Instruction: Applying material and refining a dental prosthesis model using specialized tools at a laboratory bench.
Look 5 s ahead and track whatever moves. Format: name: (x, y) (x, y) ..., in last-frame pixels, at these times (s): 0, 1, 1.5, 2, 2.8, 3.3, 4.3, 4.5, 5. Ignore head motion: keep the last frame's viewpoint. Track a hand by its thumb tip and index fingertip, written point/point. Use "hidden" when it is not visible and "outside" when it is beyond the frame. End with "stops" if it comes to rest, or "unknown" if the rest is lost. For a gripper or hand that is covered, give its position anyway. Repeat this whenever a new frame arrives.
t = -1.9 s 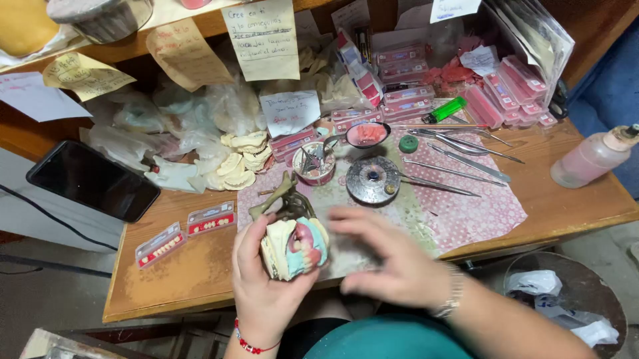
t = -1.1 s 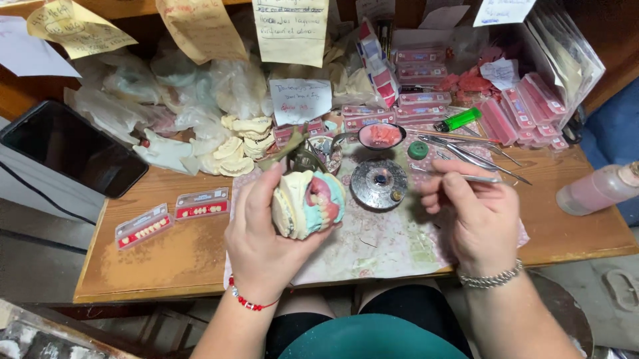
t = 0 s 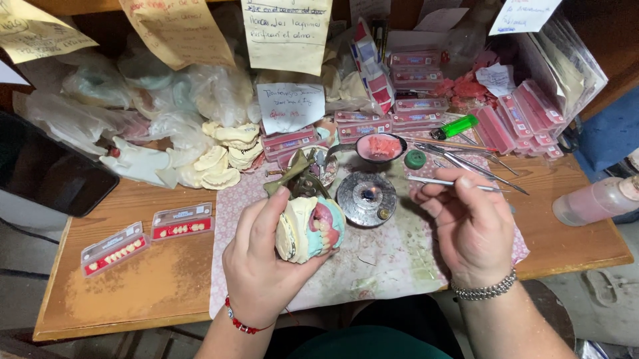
metal wax spatula: (454, 184) (442, 169) (443, 175) (431, 183) (430, 194) (421, 218) (430, 196) (430, 197) (392, 231)
left hand: (330, 245)/(282, 194) (336, 244)/(286, 196) (334, 241)/(284, 196) (326, 246)/(281, 194) (325, 243)/(270, 188) (327, 243)/(277, 190) (328, 246)/(278, 191) stops
right hand: (461, 181)/(441, 175) (445, 166)/(430, 160) (448, 172)/(432, 170) (440, 181)/(428, 178) (451, 187)/(436, 184) (433, 215)/(418, 214) (446, 191)/(430, 189) (445, 193)/(428, 191) (418, 228)/(403, 223)

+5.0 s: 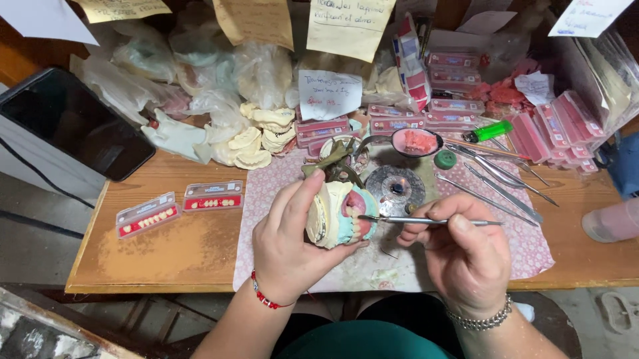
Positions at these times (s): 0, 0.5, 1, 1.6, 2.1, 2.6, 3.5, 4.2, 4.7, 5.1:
metal wax spatula: (431, 220) (468, 202) (460, 195) (463, 195) (467, 197) (462, 197) (433, 216) (428, 216) (431, 214) (451, 217)
right hand: (454, 222)/(437, 217) (485, 199)/(459, 193) (468, 185)/(452, 188) (470, 185)/(454, 188) (460, 187)/(445, 187) (456, 187)/(438, 186) (454, 211)/(435, 210) (454, 207)/(432, 212) (454, 211)/(431, 211) (458, 215)/(439, 211)

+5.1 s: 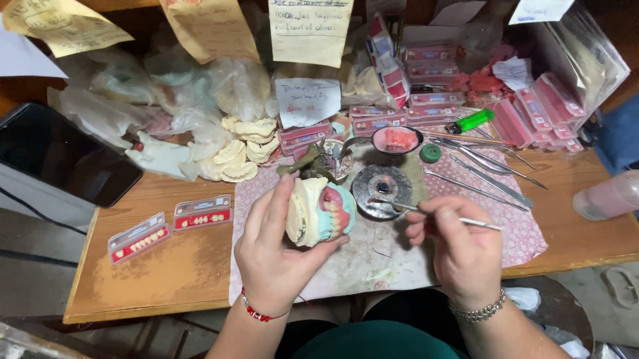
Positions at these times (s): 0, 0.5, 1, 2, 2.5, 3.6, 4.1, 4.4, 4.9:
metal wax spatula: (435, 213) (425, 218) (429, 217) (433, 210) (442, 201) (423, 234) (423, 235) (427, 249) (423, 252)
left hand: (346, 237)/(287, 179) (348, 240)/(292, 182) (348, 241)/(294, 182) (348, 240)/(294, 183) (349, 240)/(297, 184) (356, 244)/(298, 191) stops
right hand: (442, 210)/(424, 208) (426, 212)/(410, 212) (430, 213)/(415, 209) (440, 214)/(426, 200) (446, 197)/(432, 192) (433, 239)/(416, 230) (431, 239)/(416, 230) (432, 254)/(417, 244) (425, 258)/(410, 242)

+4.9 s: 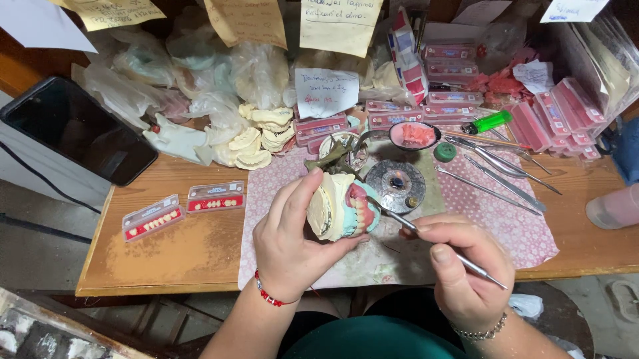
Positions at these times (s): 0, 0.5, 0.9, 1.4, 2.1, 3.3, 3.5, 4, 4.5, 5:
metal wax spatula: (437, 243) (470, 193) (462, 191) (462, 193) (447, 226) (441, 225) (442, 231) (441, 244) (440, 231) (446, 249)
left hand: (367, 235)/(315, 174) (362, 233)/(315, 173) (361, 230)/(317, 173) (357, 226)/(318, 175) (364, 228)/(331, 178) (370, 235)/(328, 177) (370, 239)/(325, 176) (371, 239)/(323, 177) stops
right hand: (439, 250)/(424, 234) (472, 182)/(454, 182) (462, 178)/(446, 183) (463, 182)/(445, 185) (450, 230)/(424, 221) (446, 228)/(419, 215) (448, 235)/(418, 221) (441, 250)/(413, 233) (441, 241)/(415, 219) (443, 254)/(420, 239)

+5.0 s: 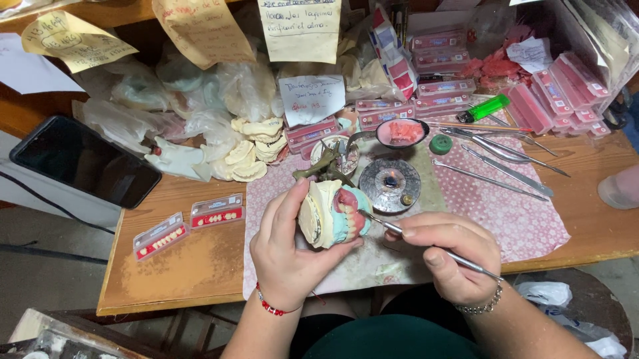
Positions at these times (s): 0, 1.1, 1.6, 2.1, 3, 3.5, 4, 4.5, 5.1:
dental model on metal articulator: (333, 209) (362, 245) (364, 295) (362, 272) (343, 212) stops
metal wax spatula: (433, 247) (429, 227) (407, 244) (407, 239) (461, 150) (461, 147) (457, 145) (452, 167) (448, 169)
left hand: (359, 242)/(302, 184) (354, 302)/(309, 263) outside/(329, 302) (358, 327)/(330, 311) (336, 240)/(317, 246) (331, 243)/(318, 246) (332, 241)/(318, 246) (336, 237)/(320, 243) (330, 241)/(324, 242)
right hand: (430, 253)/(408, 238) (373, 291)/(424, 247) (397, 333)/(412, 266) (398, 304)/(402, 248) (458, 145)/(447, 142) (463, 143)/(451, 139) (464, 141)/(444, 136) (462, 162)/(443, 159) (460, 165)/(443, 163)

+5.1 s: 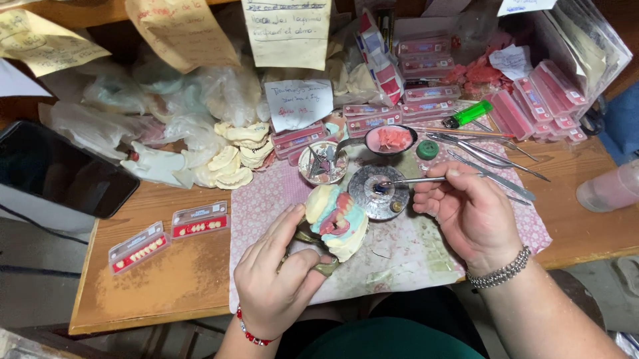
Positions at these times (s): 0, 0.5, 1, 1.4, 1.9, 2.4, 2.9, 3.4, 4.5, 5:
metal wax spatula: (437, 179) (423, 223) (424, 239) (427, 238) (418, 270) (419, 271) (418, 281) (419, 284) (458, 172) (466, 186)
left hand: (322, 258)/(316, 258) (319, 255)/(316, 262) (320, 249)/(310, 268) (318, 249)/(311, 267) (319, 250)/(309, 267) (316, 250)/(309, 267) (316, 251)/(309, 269) (317, 250)/(310, 268) (329, 265)/(320, 263) (328, 275)/(318, 268)
right hand: (449, 176)/(432, 173) (433, 221)/(415, 220) (428, 241)/(409, 238) (431, 241)/(414, 236) (415, 276)/(398, 262) (416, 277)/(400, 265) (413, 285)/(398, 272) (417, 286)/(400, 275) (455, 169)/(442, 164) (454, 203)/(447, 197)

